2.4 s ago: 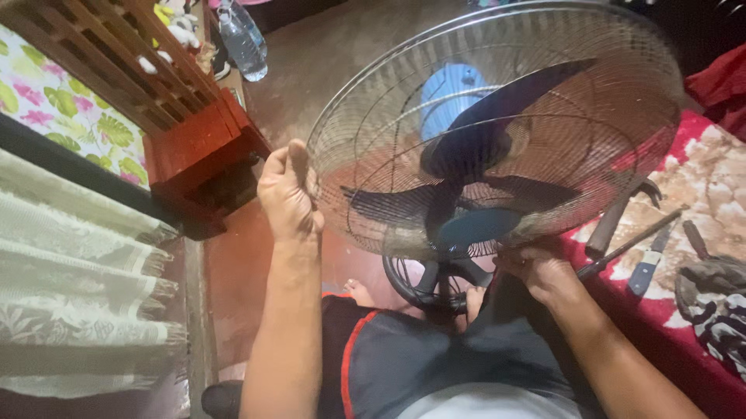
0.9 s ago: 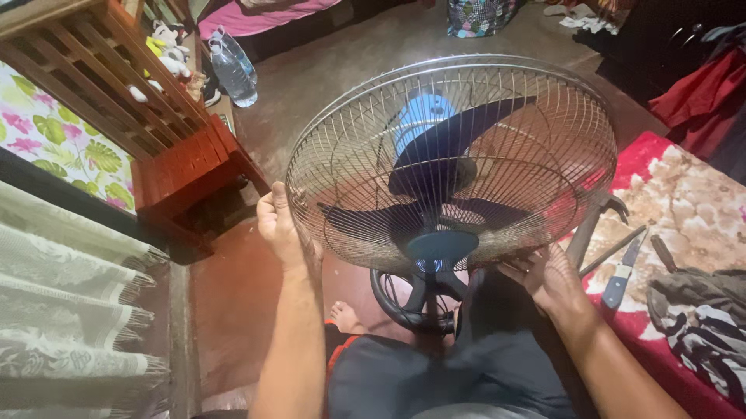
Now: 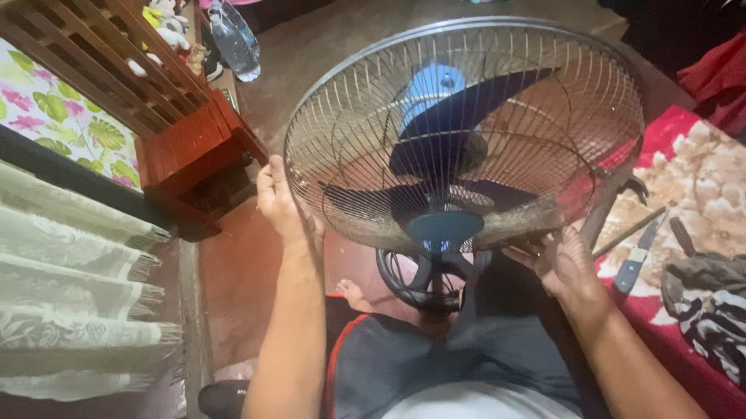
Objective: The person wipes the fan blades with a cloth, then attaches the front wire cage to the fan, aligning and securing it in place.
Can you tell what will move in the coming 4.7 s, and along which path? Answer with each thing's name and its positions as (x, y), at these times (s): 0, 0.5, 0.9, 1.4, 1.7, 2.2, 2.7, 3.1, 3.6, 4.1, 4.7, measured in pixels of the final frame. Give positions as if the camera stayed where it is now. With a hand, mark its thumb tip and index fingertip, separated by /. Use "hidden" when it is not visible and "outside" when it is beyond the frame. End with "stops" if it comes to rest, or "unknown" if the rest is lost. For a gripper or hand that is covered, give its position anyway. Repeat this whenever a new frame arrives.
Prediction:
front wire fan cage: (452, 172) (448, 169) (448, 167) (464, 174) (458, 176) (448, 174) (445, 175) (447, 175) (445, 175) (447, 178) (436, 228)
thin metal cage locking ring: (463, 133) (446, 135) (437, 142) (483, 137) (484, 139) (451, 142) (441, 144) (451, 137) (451, 135) (449, 140) (450, 141)
left hand: (271, 162)/(285, 164) (263, 155)/(273, 160) (267, 153)/(280, 159) (277, 159)/(283, 163) (275, 158)/(285, 160) (265, 158)/(273, 163) (264, 162)/(276, 166) (265, 164)/(283, 168) (256, 165)/(277, 170) (261, 168)/(279, 174) (268, 221)/(283, 222)
right hand: (552, 210)/(527, 210) (566, 208)/(536, 207) (563, 201)/(534, 203) (568, 206)/(537, 213) (556, 208)/(536, 208) (561, 207)/(532, 209) (562, 200)/(534, 202) (559, 207)/(538, 210) (565, 207)/(553, 199) (584, 189)/(557, 197) (586, 225)/(568, 222)

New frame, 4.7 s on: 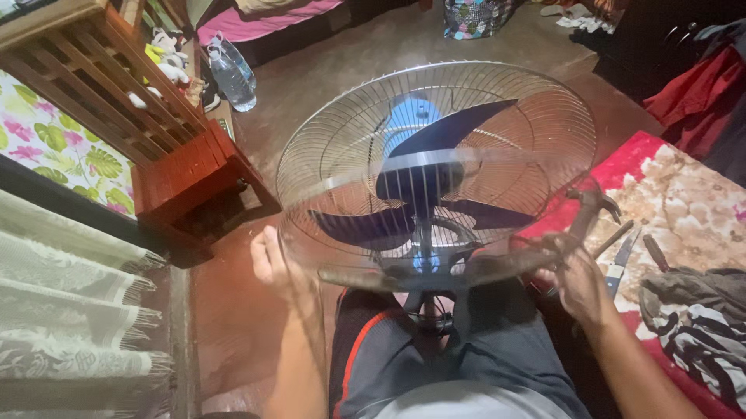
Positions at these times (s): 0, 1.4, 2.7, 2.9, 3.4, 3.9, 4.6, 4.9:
front wire fan cage: (424, 242) (434, 336) (424, 328) (422, 333) (435, 379) (428, 374) stops
thin metal cage locking ring: (436, 163) (446, 155) (438, 151) (433, 154) (431, 143) (433, 143) (439, 148) (448, 150)
left hand: (267, 236)/(280, 237) (330, 197)/(337, 191) (348, 78)/(351, 58) (345, 87)/(353, 67) (321, 84)/(346, 56) (367, 33)/(363, 47) (377, 66)/(407, 50) (375, 68)/(410, 49)
right hand: (563, 239)/(548, 237) (539, 273)/(518, 246) (533, 257)/(512, 241) (532, 257)/(513, 245) (531, 284)/(507, 274) (531, 289)/(506, 279) (522, 290)/(501, 281) (524, 293)/(498, 280)

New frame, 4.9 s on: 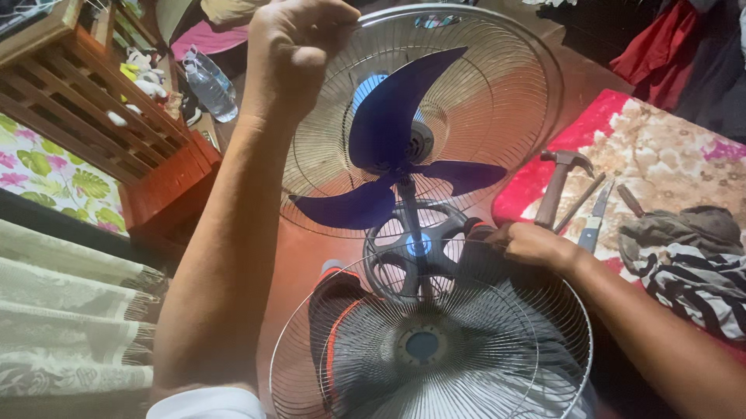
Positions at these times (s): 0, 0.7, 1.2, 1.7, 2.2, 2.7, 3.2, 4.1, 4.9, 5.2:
front wire fan cage: (424, 345) (424, 343) (421, 338) (420, 336) (424, 335) (419, 335) (410, 337) stops
thin metal cage locking ring: (414, 119) (414, 118) (412, 117) (397, 118) (390, 124) (389, 121) (392, 124) stops
left hand: (326, 41)/(355, 16) (339, 33)/(353, 19) (334, 37)/(345, 22) (311, 63)/(304, 44) (275, 106)/(273, 85) (283, 95)/(284, 74) (286, 89)/(286, 69) (279, 81)/(291, 69) (268, 83)/(280, 64) (273, 86)/(283, 71)
right hand: (512, 255)/(487, 248) (511, 254)/(488, 242) (515, 252)/(482, 235) (513, 251)/(489, 236) (516, 255)/(504, 252) (502, 246)/(481, 230) (536, 57)/(522, 50) (490, 19)/(478, 29) (508, 17)/(495, 15) (508, 14)/(502, 7)

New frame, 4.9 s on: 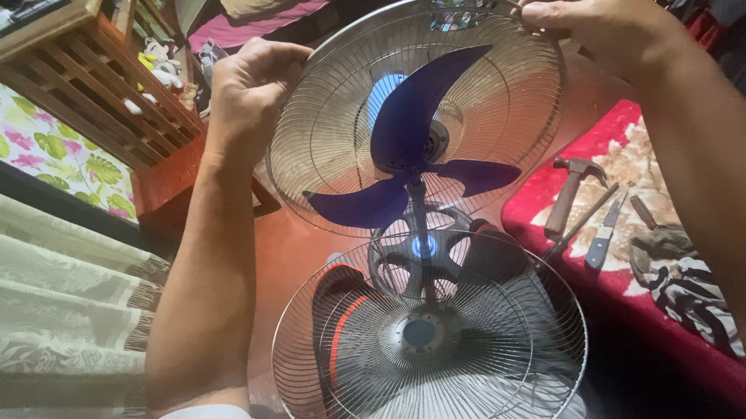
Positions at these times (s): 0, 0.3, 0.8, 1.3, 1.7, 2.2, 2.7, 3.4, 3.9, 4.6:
thin metal cage locking ring: (416, 114) (418, 117) (419, 118) (420, 120) (430, 115) (433, 115) (430, 113) (432, 113) (434, 115) (435, 119)
left hand: (298, 71)/(312, 53) (303, 74)/(314, 60) (302, 76)/(313, 63) (278, 121)/(280, 107) (283, 179)/(281, 164) (305, 204)/(299, 194) (320, 225)/(319, 206) (332, 235)/(333, 211) (349, 228)/(347, 222) (365, 229)/(368, 231)
right hand: (535, 20)/(522, 18) (536, 18)/(530, 11) (539, 22)/(531, 19) (557, 53)/(549, 35) (571, 82)/(569, 71) (556, 131)/(556, 119) (527, 174)/(527, 164) (510, 188)/(499, 194) (494, 201)/(490, 202) (474, 211)/(468, 209)

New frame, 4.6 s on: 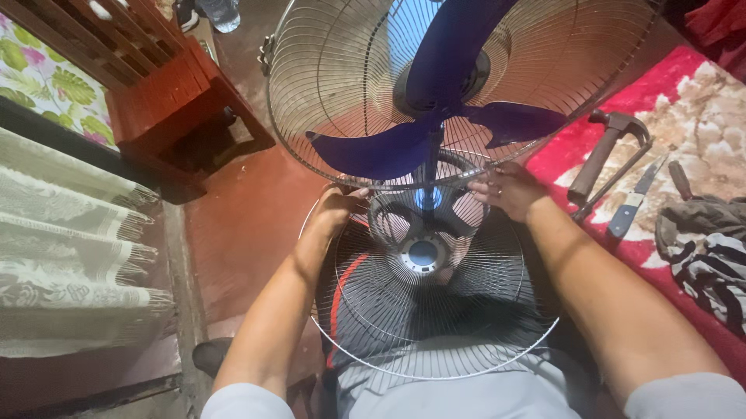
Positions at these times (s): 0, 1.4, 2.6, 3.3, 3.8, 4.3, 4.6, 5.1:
pedestal fan with blue blades: (439, 91) (437, 95) (430, 95) (426, 101) stops
thin metal cage locking ring: (459, 61) (453, 64) (448, 61) (438, 60) (448, 55) (444, 56) stops
left hand: (368, 190)/(371, 191) (369, 191)/(372, 197) (429, 183)/(432, 179) (450, 198)/(461, 181) (452, 201)/(459, 172) (452, 209)/(452, 181) (458, 181)/(458, 174) (447, 200)/(464, 176)
right hand: (490, 174)/(484, 171) (478, 173)/(472, 166) (476, 173)/(467, 171) (475, 171)/(463, 171) (473, 178)/(462, 176) (479, 174)/(470, 170) stops

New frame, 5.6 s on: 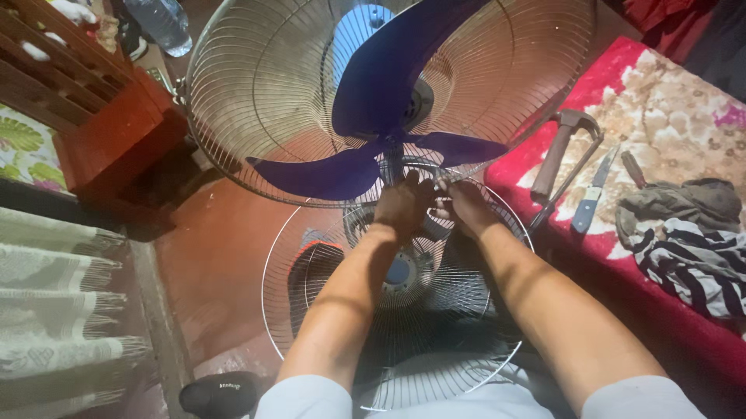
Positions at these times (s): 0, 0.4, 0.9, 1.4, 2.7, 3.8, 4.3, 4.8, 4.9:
pedestal fan with blue blades: (388, 118) (385, 119) (383, 117) (389, 111) (395, 113) (403, 114) stops
thin metal cage locking ring: (389, 77) (383, 77) (381, 74) (375, 66) (401, 72) (429, 68) (433, 65) (426, 67) (427, 67)
left hand: (422, 206)/(427, 189) (415, 214)/(420, 187) (424, 216)/(425, 186) (435, 230)/(427, 187) (372, 204)/(370, 204) (296, 191)/(294, 187) (277, 189)/(274, 194) (239, 168)/(224, 159) (229, 165)/(222, 160)
right hand: (444, 182)/(437, 186) (437, 192)/(433, 192) (440, 189)/(436, 186) (508, 167)/(501, 158) (501, 172)/(497, 174) (512, 167)/(509, 166) (516, 163)/(514, 162) (513, 156)/(511, 162) (514, 154)/(514, 162)

